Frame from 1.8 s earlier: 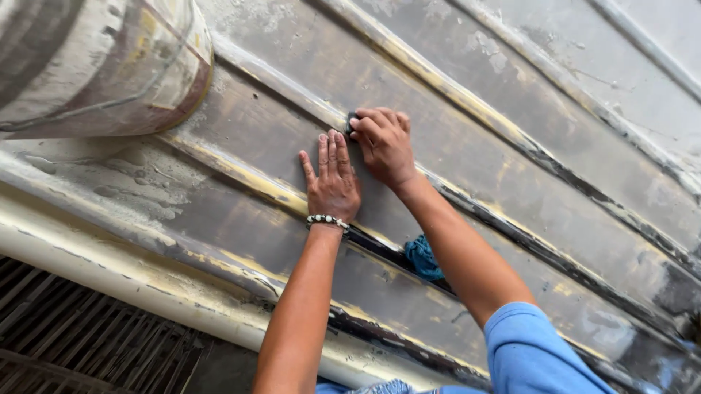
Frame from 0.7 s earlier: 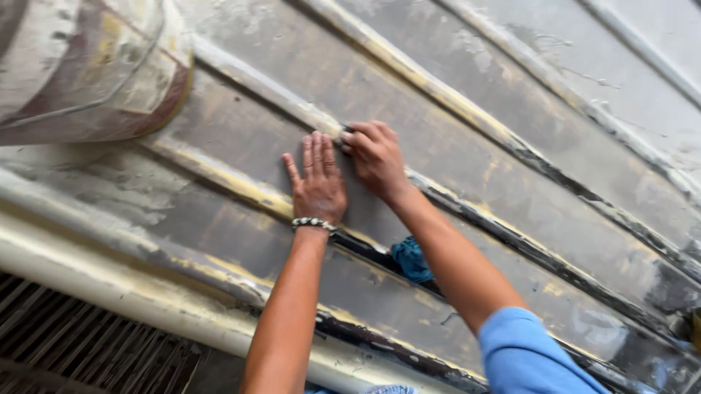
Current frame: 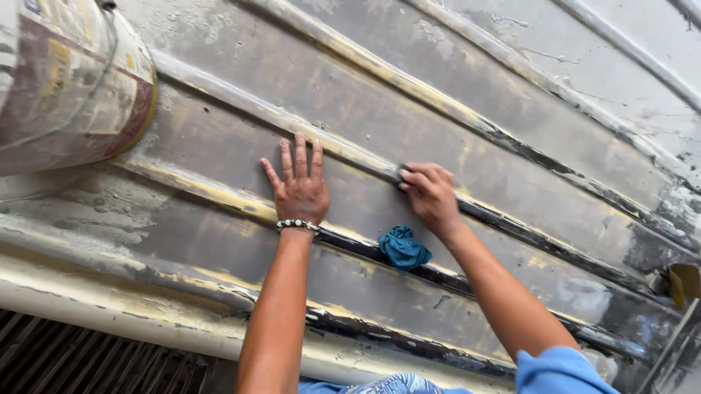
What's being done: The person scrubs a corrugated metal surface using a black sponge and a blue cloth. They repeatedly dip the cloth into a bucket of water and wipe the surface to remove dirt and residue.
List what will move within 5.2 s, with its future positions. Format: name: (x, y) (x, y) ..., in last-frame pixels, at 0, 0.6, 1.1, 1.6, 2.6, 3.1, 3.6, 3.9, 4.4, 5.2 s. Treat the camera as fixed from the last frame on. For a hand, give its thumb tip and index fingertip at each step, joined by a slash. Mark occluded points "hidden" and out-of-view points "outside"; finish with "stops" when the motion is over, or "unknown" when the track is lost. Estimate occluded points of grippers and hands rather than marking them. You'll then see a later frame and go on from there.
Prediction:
black sanding sponge: (403, 175) (413, 189) (402, 177) (402, 175) (421, 189) (431, 193) (491, 213) (491, 213) (470, 193) (472, 193)
left hand: (321, 177)/(318, 143) (321, 182)/(317, 146) (323, 176)/(319, 142) (322, 177)/(312, 142) (324, 183)/(315, 147) (330, 182)/(322, 148) (420, 204)/(421, 178) (414, 201)/(425, 174) (412, 194)/(412, 152) (410, 192)/(411, 149)
right hand: (396, 186)/(395, 175) (404, 195)/(405, 181) (394, 178)/(392, 164) (394, 176)/(393, 161) (412, 192)/(412, 178) (426, 201)/(428, 184) (487, 223)/(495, 206) (486, 225)/(492, 207) (470, 205)/(477, 188) (465, 208)/(477, 189)

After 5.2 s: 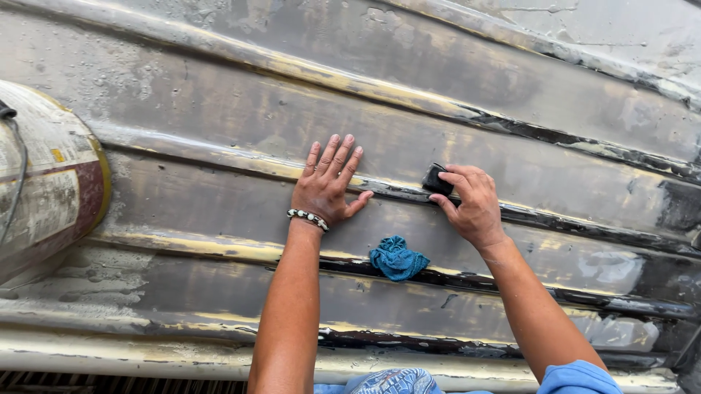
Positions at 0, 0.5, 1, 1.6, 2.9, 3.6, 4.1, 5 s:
black sanding sponge: (438, 180) (458, 141) (402, 105) (352, 82) (521, 140) (441, 115) (463, 139) (350, 230)
blue cloth: (398, 259) (398, 259) (398, 259) (398, 259) (398, 259) (398, 259) (398, 259) (411, 246)
left hand: (369, 191)/(359, 146) (368, 192)/(357, 146) (368, 192)/(356, 144) (365, 193)/(354, 145) (423, 156)/(401, 104) (424, 159)/(403, 105) (423, 160)/(404, 109) (367, 231)/(353, 210)
right hand: (434, 196)/(442, 174) (453, 152)/(459, 134) (394, 115)/(384, 108) (353, 103)/(344, 96) (504, 144)/(501, 141) (447, 130)/(448, 114) (457, 150)/(466, 132) (403, 260)/(413, 242)

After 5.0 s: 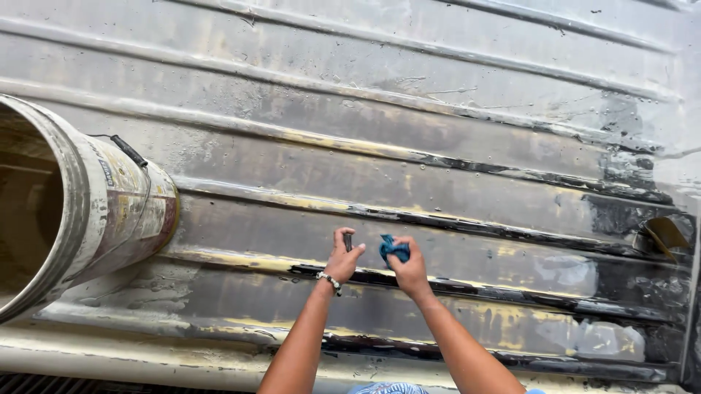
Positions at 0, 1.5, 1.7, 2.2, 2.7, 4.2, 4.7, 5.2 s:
black sanding sponge: (347, 241) (338, 230) (336, 231) (334, 230) (338, 228) (353, 204) stops
blue cloth: (393, 250) (482, 191) (405, 170) (478, 180) (395, 207) (558, 220) (523, 191) (382, 193)
left hand: (360, 240)/(348, 226) (335, 227)/(335, 203) (336, 231)/(336, 207) (331, 229)/(331, 208) (334, 226)/(336, 206) (349, 198)/(351, 189) stops
right hand: (386, 256)/(391, 242) (475, 187)/(477, 179) (406, 170)/(405, 157) (467, 189)/(475, 175) (401, 220)/(401, 198) (546, 219)/(553, 206) (502, 193)/(519, 179) (392, 202)/(392, 181)

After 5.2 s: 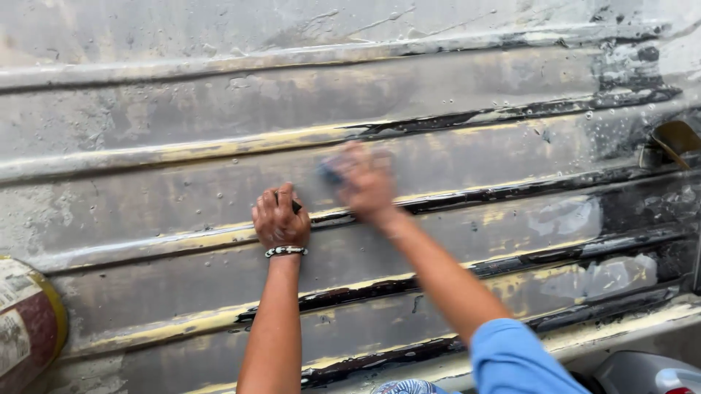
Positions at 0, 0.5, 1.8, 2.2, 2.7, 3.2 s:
blue cloth: (334, 172) (283, 184) (257, 78) (360, 77) (479, 76) (495, 54)
right hand: (348, 183)/(342, 157) (311, 183)/(295, 165) (267, 101)/(259, 77) (380, 85)/(376, 69) (468, 82)/(470, 64) (514, 52)/(520, 44)

